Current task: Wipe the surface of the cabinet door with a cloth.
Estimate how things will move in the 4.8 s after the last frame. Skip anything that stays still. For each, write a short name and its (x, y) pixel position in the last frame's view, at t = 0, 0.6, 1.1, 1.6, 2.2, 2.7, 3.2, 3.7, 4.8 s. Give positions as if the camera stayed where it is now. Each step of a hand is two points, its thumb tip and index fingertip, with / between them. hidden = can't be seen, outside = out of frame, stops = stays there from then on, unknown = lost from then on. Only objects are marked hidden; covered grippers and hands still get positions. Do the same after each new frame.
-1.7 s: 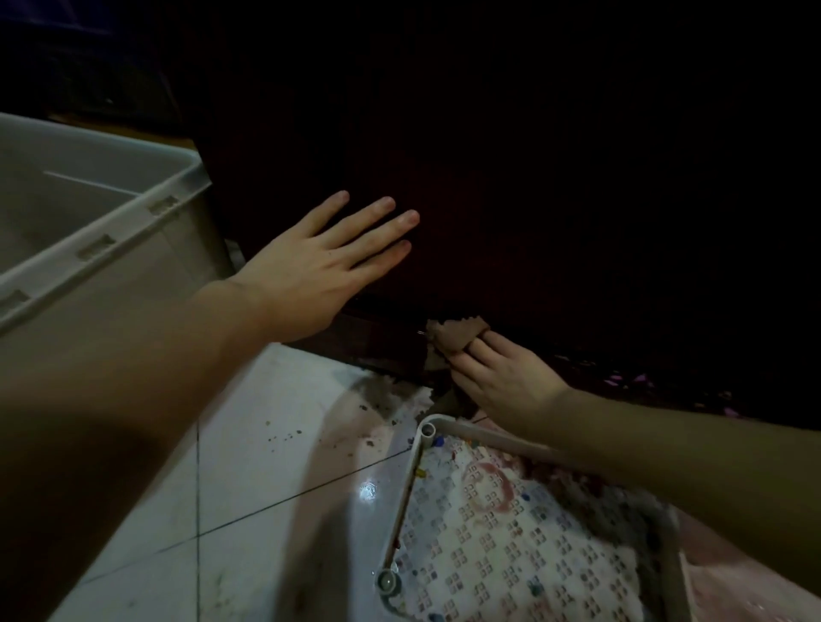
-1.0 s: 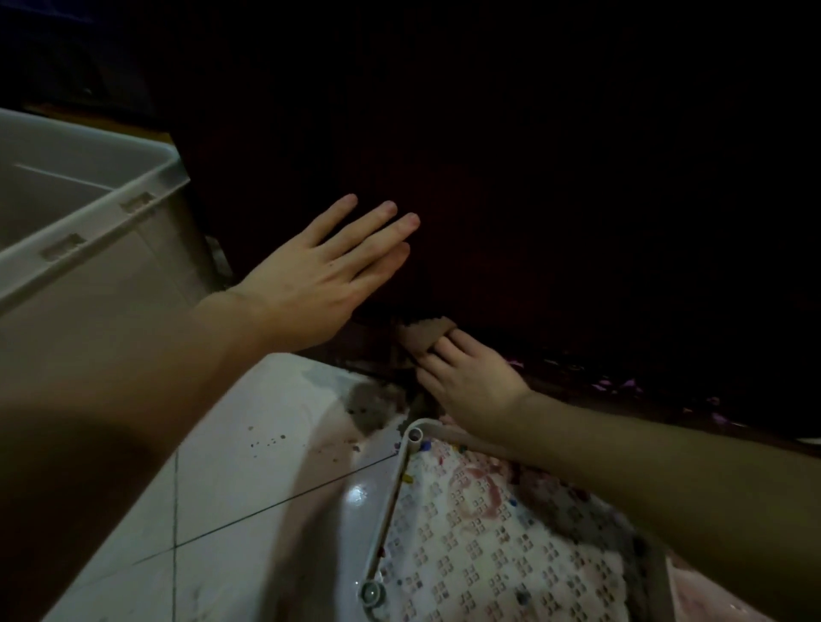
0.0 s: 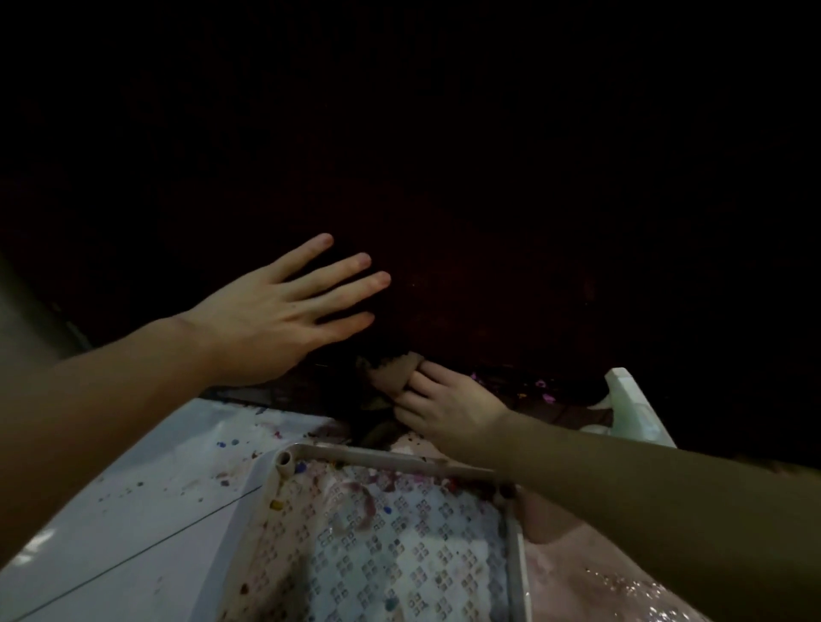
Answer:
brown cleaning cloth: (391, 376) (390, 376) (368, 373) (426, 383) (440, 383) (440, 378) (434, 379) (436, 379) (514, 395)
left hand: (305, 338)/(370, 301) (304, 335)/(369, 300) (306, 341)/(370, 299) (302, 344)/(368, 299) (312, 342)/(373, 304) (328, 345)/(386, 306) (331, 345)/(386, 306) (369, 349)/(421, 316) (385, 350)/(433, 324)
right hand: (419, 421)/(386, 390) (422, 424)/(385, 391) (389, 428)/(364, 386) (437, 434)/(418, 398) (456, 434)/(433, 396) (471, 431)/(439, 383) (455, 434)/(426, 391) (441, 441)/(418, 393) (507, 454)/(496, 396)

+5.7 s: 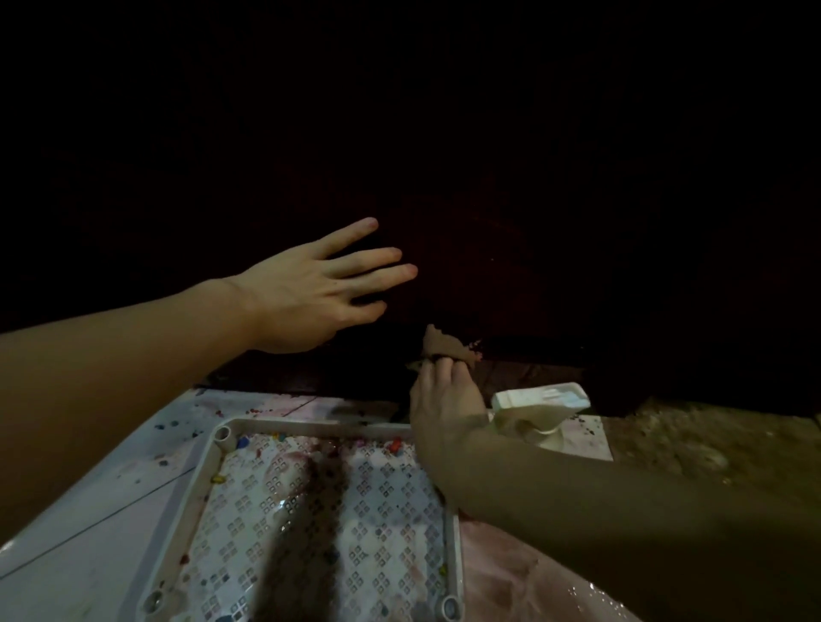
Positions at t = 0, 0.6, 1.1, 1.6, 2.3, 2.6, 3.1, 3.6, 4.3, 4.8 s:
brown cleaning cloth: (445, 349) (376, 369) (469, 307) (516, 313) (563, 348) (541, 356) (541, 367) (507, 391) (387, 336) (471, 352)
white spray bottle: (526, 433) (526, 433) (526, 433) (526, 433) (526, 433) (526, 433) (517, 448) (354, 457) (300, 474) (300, 474)
left hand: (337, 316)/(384, 296) (341, 328)/(385, 270) (420, 338)/(412, 257) (480, 274)/(466, 253) (516, 349)/(477, 333) (558, 424)/(520, 370) (526, 373)/(492, 356) (380, 403)/(366, 389) (343, 314)/(384, 259) (345, 300)/(400, 248)
right hand: (424, 403)/(422, 365) (397, 307)/(394, 299) (497, 268)/(482, 263) (499, 265)/(486, 279) (565, 323)/(570, 321) (543, 347)/(546, 344) (544, 347)/(550, 343) (509, 385)/(516, 374) (414, 379)/(396, 364) (499, 401)/(453, 371)

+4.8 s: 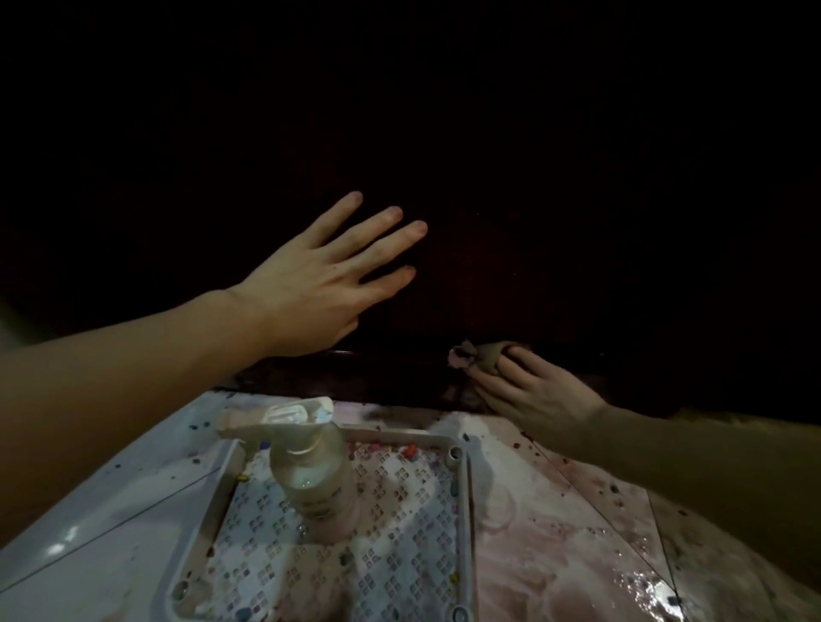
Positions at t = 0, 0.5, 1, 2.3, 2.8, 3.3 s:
brown cleaning cloth: (484, 358) (543, 364) (465, 359) (559, 352) (616, 384) (630, 370)
left hand: (354, 308)/(406, 256) (410, 315)/(458, 280) (416, 317)/(466, 283) (482, 328)/(520, 301) (478, 327)/(513, 300) (475, 326)/(511, 300)
right hand: (512, 407)/(465, 376) (586, 407)/(532, 381) (507, 402)/(462, 374) (588, 403)/(560, 385) (624, 411)/(619, 425) (646, 411)/(638, 405)

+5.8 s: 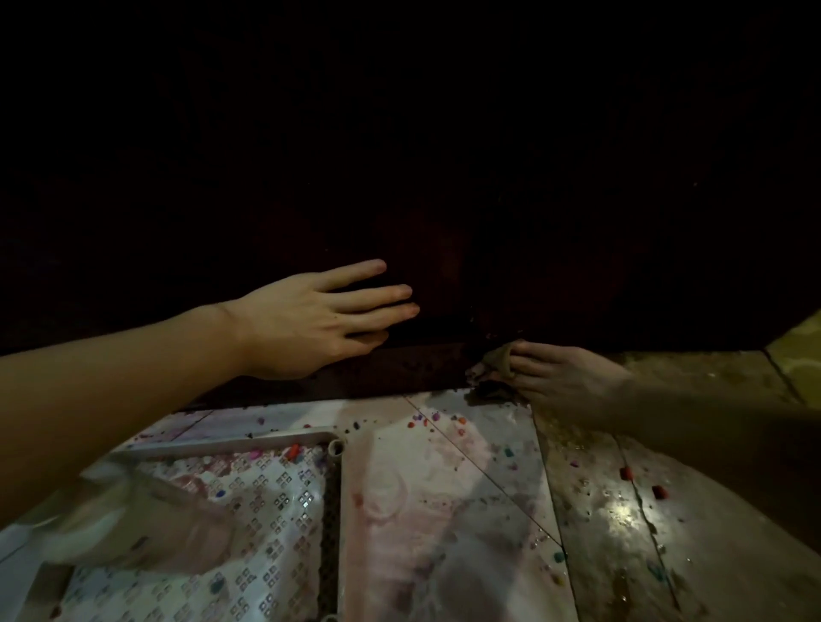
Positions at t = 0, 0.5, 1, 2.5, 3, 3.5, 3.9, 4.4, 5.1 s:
brown cleaning cloth: hidden hidden (499, 348) (496, 332) (371, 362) (272, 386) (226, 391) (115, 398) (68, 418)

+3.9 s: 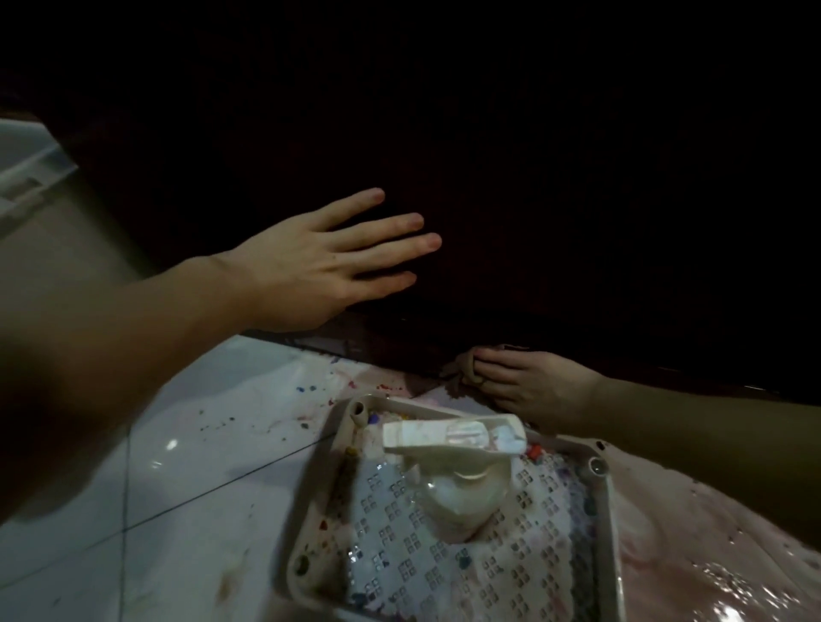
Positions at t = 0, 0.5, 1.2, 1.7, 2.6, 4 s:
brown cleaning cloth: (466, 368) (371, 346) (321, 350) (273, 347) (354, 356) (534, 529)
left hand: (347, 281)/(412, 258) (289, 273)/(351, 248) (243, 268)/(307, 248) (242, 277)/(299, 250) (233, 277)/(296, 250) (477, 539)/(466, 447)
right hand: (520, 390)/(477, 378) (412, 374)/(379, 359) (356, 370)/(338, 365) (299, 366)/(279, 353) (391, 370)/(372, 366) (533, 523)/(521, 484)

